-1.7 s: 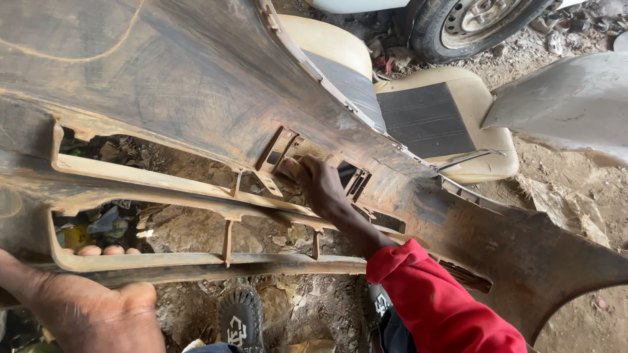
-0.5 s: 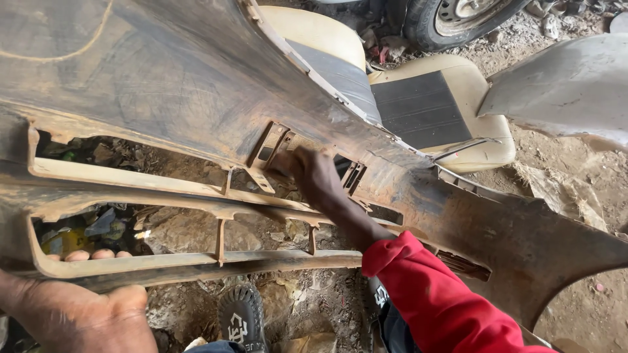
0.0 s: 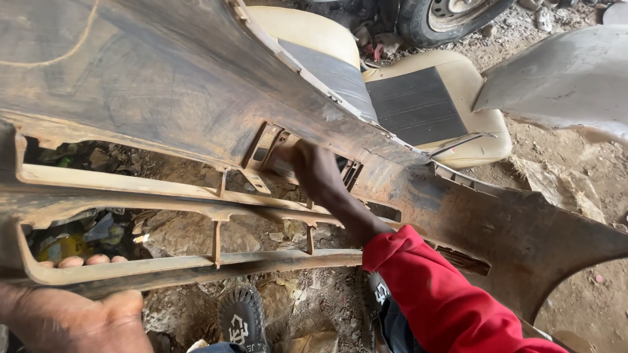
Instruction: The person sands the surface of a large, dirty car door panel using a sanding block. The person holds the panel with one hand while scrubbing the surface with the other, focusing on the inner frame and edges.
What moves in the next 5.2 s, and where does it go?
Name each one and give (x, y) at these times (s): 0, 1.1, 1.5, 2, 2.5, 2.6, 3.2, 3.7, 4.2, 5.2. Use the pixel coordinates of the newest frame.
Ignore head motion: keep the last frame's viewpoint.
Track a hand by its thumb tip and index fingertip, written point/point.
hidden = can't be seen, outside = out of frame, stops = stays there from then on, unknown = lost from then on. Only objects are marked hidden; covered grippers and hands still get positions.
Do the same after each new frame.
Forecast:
small reddish-brown sanding block: (283, 156) (293, 150) (276, 164) (276, 166) (279, 161) (274, 167) (276, 162) (278, 167) (279, 165) (274, 130)
right hand: (283, 151)/(286, 164) (307, 139)/(302, 140) (274, 159)/(284, 175) (278, 158)/(280, 170) (283, 153)/(284, 166) (276, 160)/(277, 176) (279, 155)/(282, 162) (277, 167)/(280, 165) (278, 158)/(278, 162) (274, 130)/(283, 154)

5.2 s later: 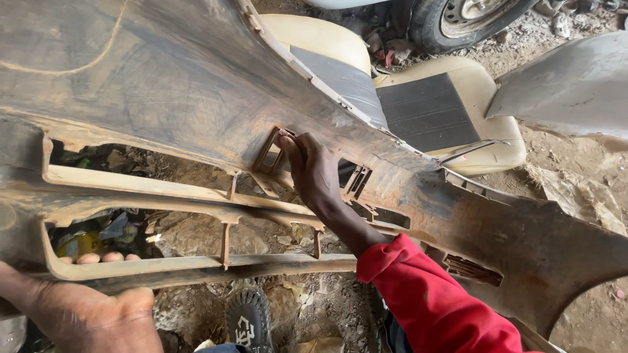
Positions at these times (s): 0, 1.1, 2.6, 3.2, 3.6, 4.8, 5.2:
small reddish-brown sanding block: (284, 137) (284, 139) (269, 170) (283, 157) (284, 160) (293, 165) (330, 158)
left hand: outside/(61, 267) outside/(55, 255) outside/(42, 232) outside/(30, 218) outside/(24, 208) (144, 295)/(101, 260) (85, 255)/(88, 267)
right hand: (283, 138)/(291, 160) (281, 139)/(293, 162) (291, 151)/(299, 164) (304, 145)/(310, 153) (303, 144)/(308, 149) (290, 163)/(288, 163) (338, 155)/(344, 163)

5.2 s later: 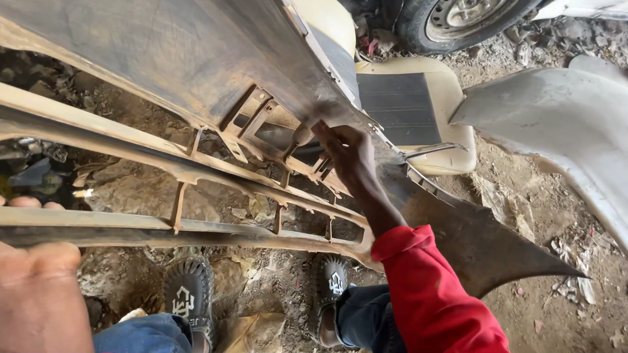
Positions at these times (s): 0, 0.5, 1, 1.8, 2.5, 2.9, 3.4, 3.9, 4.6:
left hand: outside outside (7, 228)/(12, 195) outside outside outside outside outside outside
right hand: (315, 130)/(319, 140) (315, 125)/(312, 131) (302, 135)/(302, 145) (304, 133)/(303, 140) (301, 136)/(297, 142) (311, 124)/(310, 134) (323, 127)/(323, 116) (307, 132)/(313, 130) (306, 131)/(309, 119)

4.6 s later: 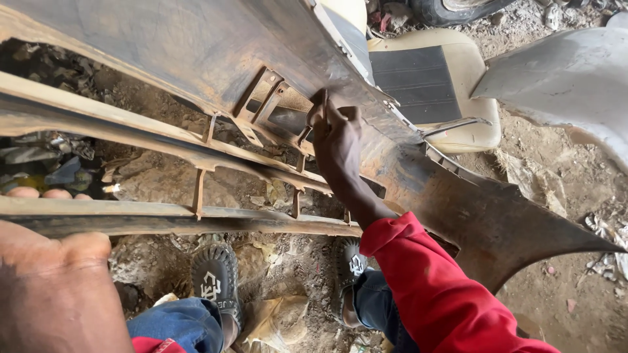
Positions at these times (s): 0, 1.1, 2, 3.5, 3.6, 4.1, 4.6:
small reddish-brown sanding block: (319, 104) (304, 90) (297, 89) (308, 93) (318, 102) (322, 104) (298, 86)
left hand: outside/(13, 205) outside outside/(8, 204) (29, 210)/(13, 199) (59, 212)/(27, 197) (38, 203)/(18, 196) outside
right hand: (318, 111)/(321, 99) (277, 113)/(303, 79) (287, 115)/(299, 85) (290, 100)/(298, 116) (306, 101)/(308, 117) (315, 106)/(313, 121) (284, 105)/(289, 110)

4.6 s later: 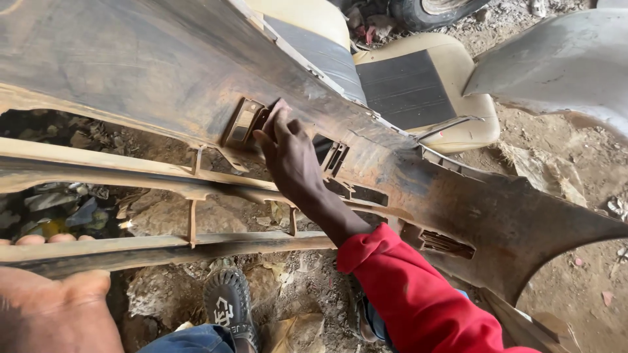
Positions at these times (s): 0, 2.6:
small reddish-brown sanding block: (277, 111) (310, 130)
left hand: outside/(4, 255) (91, 269)/(92, 259)
right hand: (265, 130)/(272, 133) (326, 113)/(304, 130)

